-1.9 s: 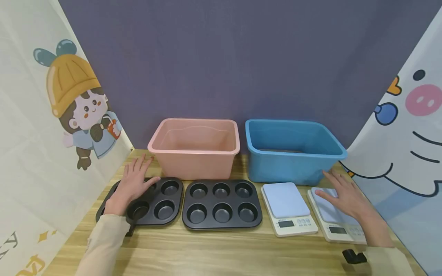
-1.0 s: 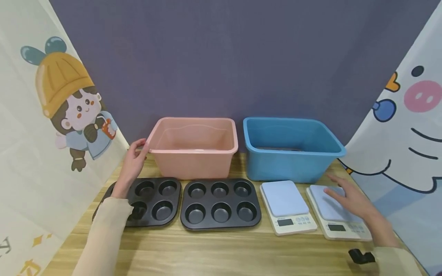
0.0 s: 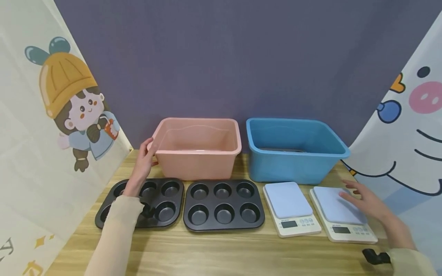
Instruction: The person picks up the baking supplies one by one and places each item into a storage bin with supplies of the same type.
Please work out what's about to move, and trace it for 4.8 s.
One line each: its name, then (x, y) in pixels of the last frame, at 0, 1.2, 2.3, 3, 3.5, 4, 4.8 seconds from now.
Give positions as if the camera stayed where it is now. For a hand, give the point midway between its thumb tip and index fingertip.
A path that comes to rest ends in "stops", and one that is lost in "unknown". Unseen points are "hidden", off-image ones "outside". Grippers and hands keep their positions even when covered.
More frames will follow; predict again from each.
white digital kitchen scale: (340, 213) (341, 214) (342, 214) (343, 206) (343, 196) (341, 188) (328, 176)
right hand: (346, 188) (345, 193) (347, 189) (351, 179) (356, 168) (355, 159) (342, 146)

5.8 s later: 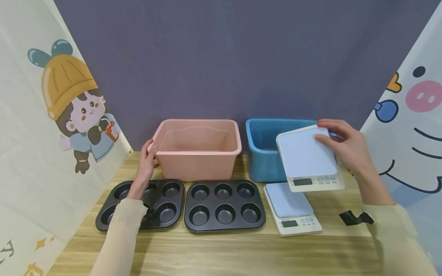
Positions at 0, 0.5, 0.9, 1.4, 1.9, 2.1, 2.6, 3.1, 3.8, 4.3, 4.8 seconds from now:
white digital kitchen scale: (309, 158) (302, 147) (298, 142) (288, 135) (277, 130) (271, 128) (258, 120) (244, 115) (228, 113) (221, 111) (218, 112)
right hand: (322, 129) (315, 118) (310, 111) (298, 104) (286, 99) (280, 97) (269, 88) (257, 82) (240, 83) (233, 81) (230, 84)

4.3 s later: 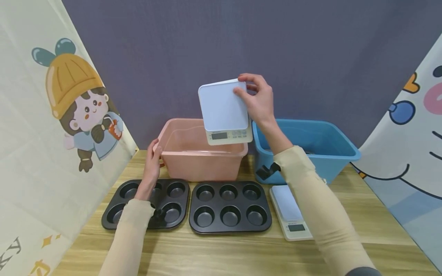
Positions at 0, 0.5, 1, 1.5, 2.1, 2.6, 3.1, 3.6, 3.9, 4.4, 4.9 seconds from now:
white digital kitchen scale: (225, 112) (223, 113) (217, 116) (210, 126) (204, 138) (200, 142) (199, 145) (205, 148) stops
right hand: (238, 82) (235, 85) (228, 91) (220, 104) (213, 118) (211, 125) (207, 136) (216, 127) (223, 127) (235, 127) (246, 126)

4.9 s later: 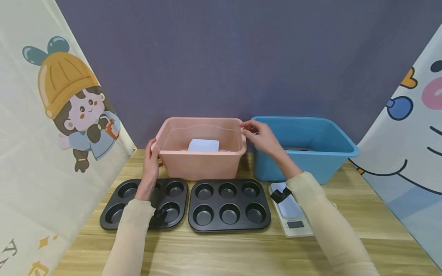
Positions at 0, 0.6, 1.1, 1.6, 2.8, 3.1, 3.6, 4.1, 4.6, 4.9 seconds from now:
right hand: (243, 128) (254, 137) (261, 142) (277, 150) (304, 176) (305, 181) (306, 186) (307, 189) (305, 192) (304, 194)

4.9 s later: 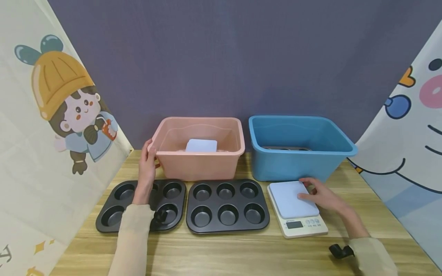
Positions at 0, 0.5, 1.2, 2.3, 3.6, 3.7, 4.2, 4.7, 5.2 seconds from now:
white digital kitchen scale: (296, 208) (296, 207) (299, 208) (302, 198) (289, 170) (287, 167) (279, 157) (272, 151) (261, 143)
right hand: (303, 188) (302, 191) (308, 190) (314, 174) (305, 144) (304, 142) (296, 132) (289, 125) (277, 117)

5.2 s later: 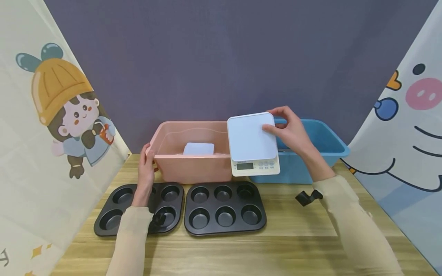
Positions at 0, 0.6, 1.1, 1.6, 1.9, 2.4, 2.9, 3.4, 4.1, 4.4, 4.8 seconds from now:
white digital kitchen scale: (253, 144) (241, 137) (235, 132) (224, 127) (218, 126) (207, 124) (207, 127) (204, 140) (201, 146) (211, 149) (211, 149)
right hand: (269, 119) (258, 111) (249, 106) (239, 103) (233, 103) (222, 102) (219, 107) (212, 121) (209, 138) (206, 140) (217, 134)

